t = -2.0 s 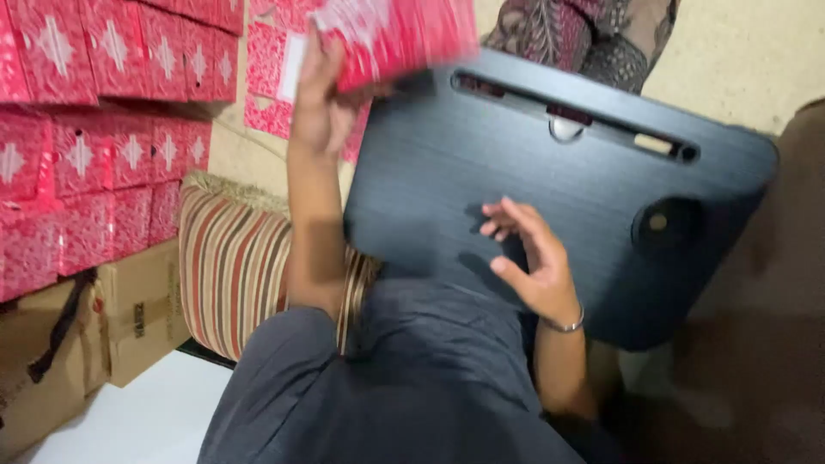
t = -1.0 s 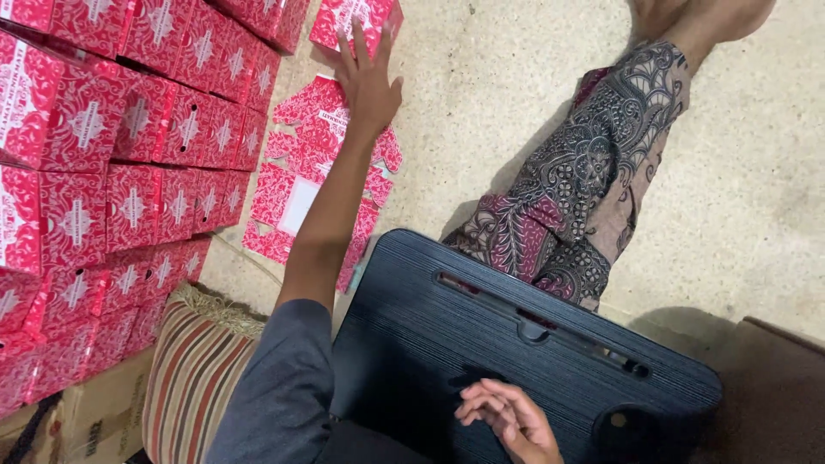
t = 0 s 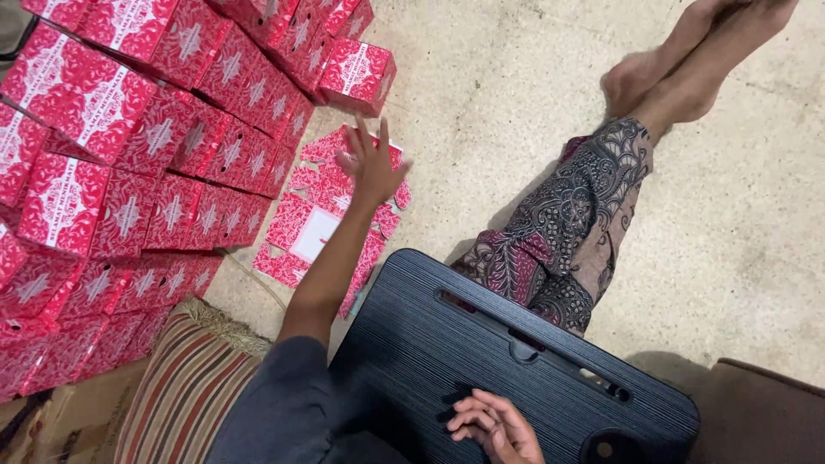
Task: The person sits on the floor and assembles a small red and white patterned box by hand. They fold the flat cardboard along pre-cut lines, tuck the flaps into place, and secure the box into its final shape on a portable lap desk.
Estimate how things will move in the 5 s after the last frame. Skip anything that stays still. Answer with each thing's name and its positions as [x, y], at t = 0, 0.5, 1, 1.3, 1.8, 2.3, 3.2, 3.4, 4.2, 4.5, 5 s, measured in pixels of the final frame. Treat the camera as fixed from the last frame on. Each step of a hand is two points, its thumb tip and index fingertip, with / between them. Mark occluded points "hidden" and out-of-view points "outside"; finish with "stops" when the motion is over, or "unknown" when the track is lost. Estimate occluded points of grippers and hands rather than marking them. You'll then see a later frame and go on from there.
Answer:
flat red and white die-cut cardboard box blank: [333, 217] [333, 217] [333, 217] [333, 217] [333, 217] [317, 236] [304, 249] [308, 253] [400, 376] [437, 431] outside
left hand: [411, 161]/[381, 117] [410, 211]/[387, 176] [401, 234]/[373, 197] [391, 246]/[372, 211] [394, 247]/[371, 223] [351, 251]/[360, 254] [351, 252]/[345, 261] [360, 252]/[352, 266] [281, 320]/[266, 266] [384, 372]/[370, 337] [392, 406]/[391, 364]
right hand: [496, 429]/[475, 392] [494, 432]/[474, 395] [473, 444]/[466, 403] [470, 458]/[465, 412] outside/[465, 435] outside/[456, 453] outside/[449, 445] outside/[451, 445] outside/[455, 452] [567, 461]/[548, 416] outside/[575, 455]

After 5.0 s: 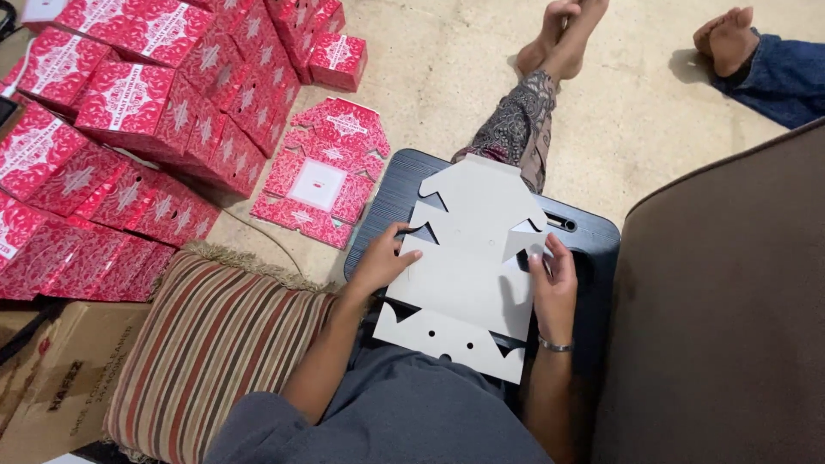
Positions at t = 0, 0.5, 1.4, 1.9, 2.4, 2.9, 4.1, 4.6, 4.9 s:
left hand: [413, 253]/[406, 229] [413, 248]/[399, 217] [443, 187]/[439, 154] [421, 236]/[441, 228] [422, 260]/[438, 249] [433, 259]/[455, 220] [425, 260]/[446, 219] [431, 259]/[445, 219] [434, 260]/[446, 219]
right hand: [533, 257]/[552, 235] [429, 309]/[440, 267] [421, 309]/[431, 265] [422, 308]/[433, 268] [435, 330]/[424, 294] [426, 249]/[434, 215] [459, 246]/[477, 218] [465, 247]/[489, 213] [455, 244]/[464, 210]

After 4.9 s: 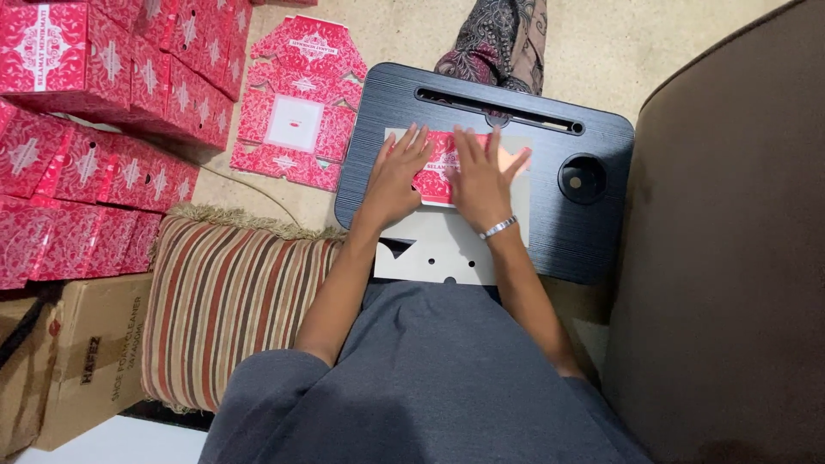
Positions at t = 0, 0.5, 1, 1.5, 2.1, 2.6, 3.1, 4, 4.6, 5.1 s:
flat red and white die-cut cardboard box blank: [454, 204] [453, 205] [456, 204] [457, 194] [459, 187] [456, 190] stops
left hand: [429, 189]/[436, 141] [427, 187]/[434, 141] [421, 180]/[437, 145] [414, 166]/[421, 132] [423, 184]/[448, 177] [438, 249]/[444, 209] [446, 208]/[433, 168] [427, 187]/[430, 147] [436, 184]/[417, 141] [426, 181]/[416, 139]
right hand: [449, 168]/[454, 128] [440, 177]/[457, 129] [468, 179]/[494, 137] [475, 217]/[501, 152] [436, 240]/[445, 202] [461, 312]/[431, 280] [421, 203]/[424, 154] [422, 176]/[449, 128] [456, 167]/[495, 127] [407, 166]/[421, 123]

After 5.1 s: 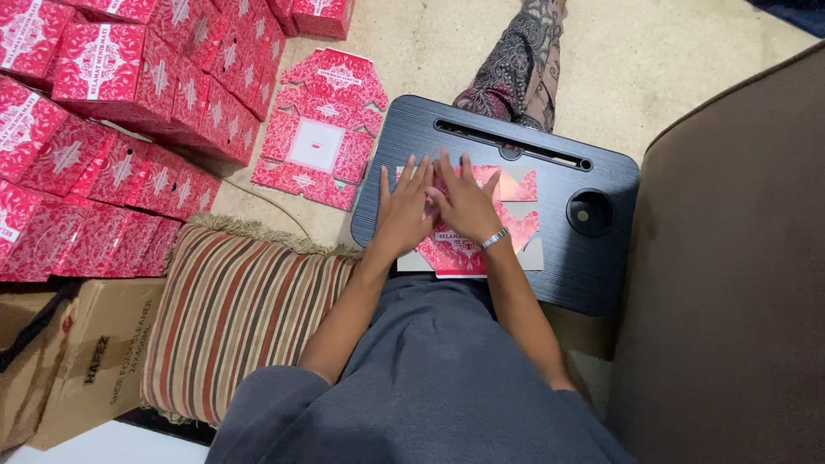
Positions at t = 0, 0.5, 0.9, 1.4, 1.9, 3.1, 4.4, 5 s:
flat red and white die-cut cardboard box blank: [468, 220] [468, 219] [467, 222] [469, 213] [469, 203] [467, 174] [457, 158] [457, 160]
left hand: [442, 206]/[435, 166] [439, 203]/[435, 171] [422, 207]/[430, 174] [422, 159]/[422, 165] [399, 137]/[390, 109] [441, 244]/[457, 241] [466, 224]/[464, 188] [448, 225]/[454, 194]
right hand: [426, 190]/[441, 152] [483, 190]/[505, 157] [519, 218]/[531, 172] [533, 199]/[538, 170] [529, 199]/[540, 166] [543, 193]/[541, 167] [466, 214]/[472, 187] [453, 231]/[454, 200]

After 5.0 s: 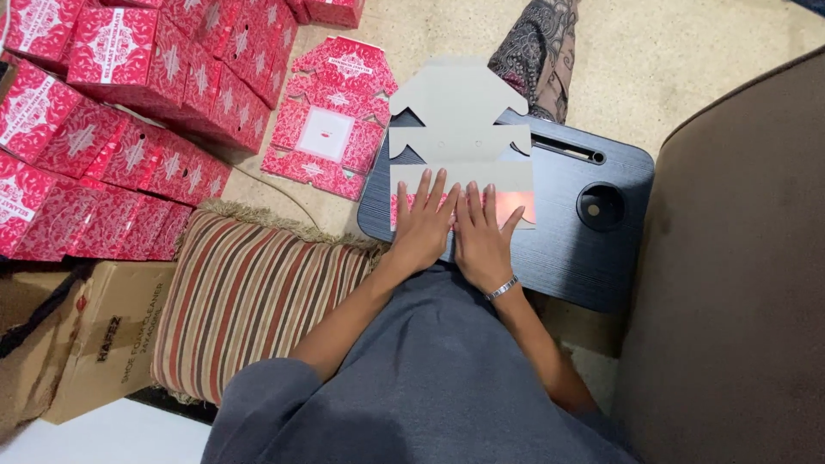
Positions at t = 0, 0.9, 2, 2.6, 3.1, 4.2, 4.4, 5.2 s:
flat red and white die-cut cardboard box blank: [462, 152] [460, 151] [461, 149] [445, 148] [453, 146] stops
left hand: [452, 218]/[458, 187] [436, 217]/[439, 188] [452, 230]/[439, 185] [441, 222]/[429, 214] [417, 216]/[419, 235] [473, 215]/[481, 186] [474, 217]/[481, 182] [470, 216]/[478, 189]
right hand: [457, 224]/[458, 193] [497, 227]/[498, 188] [452, 222]/[467, 185] [526, 204]/[533, 199] [503, 213]/[500, 201] [453, 244]/[452, 209] [452, 245]/[467, 198] [451, 269]/[477, 240]

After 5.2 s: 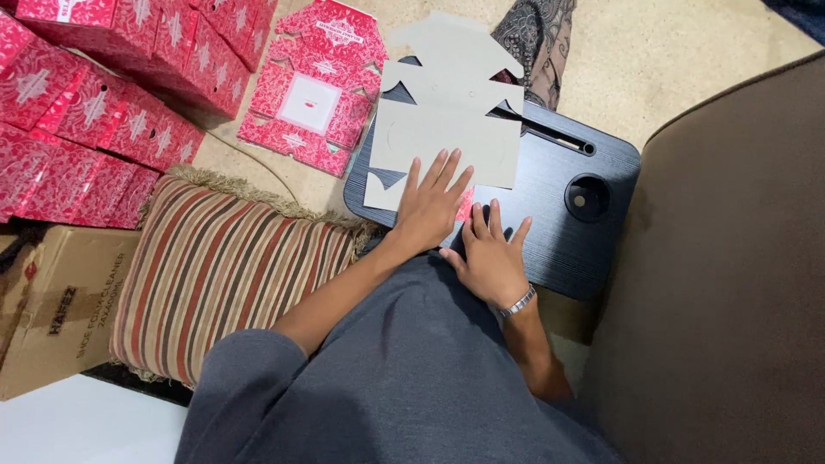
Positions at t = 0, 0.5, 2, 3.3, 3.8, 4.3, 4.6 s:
flat red and white die-cut cardboard box blank: [449, 121] [446, 120] [449, 132] [438, 150] stops
left hand: [463, 198]/[472, 171] [465, 200]/[478, 176] [464, 227]/[456, 214] [451, 252]/[454, 230] [450, 248]/[462, 187] [455, 239]/[460, 184] [447, 242]/[459, 183]
right hand: [440, 250]/[467, 223] [436, 235]/[468, 200] [481, 208]/[519, 157] [443, 232]/[450, 200] [447, 248]/[444, 206] [445, 256]/[464, 201] [430, 238]/[479, 170]

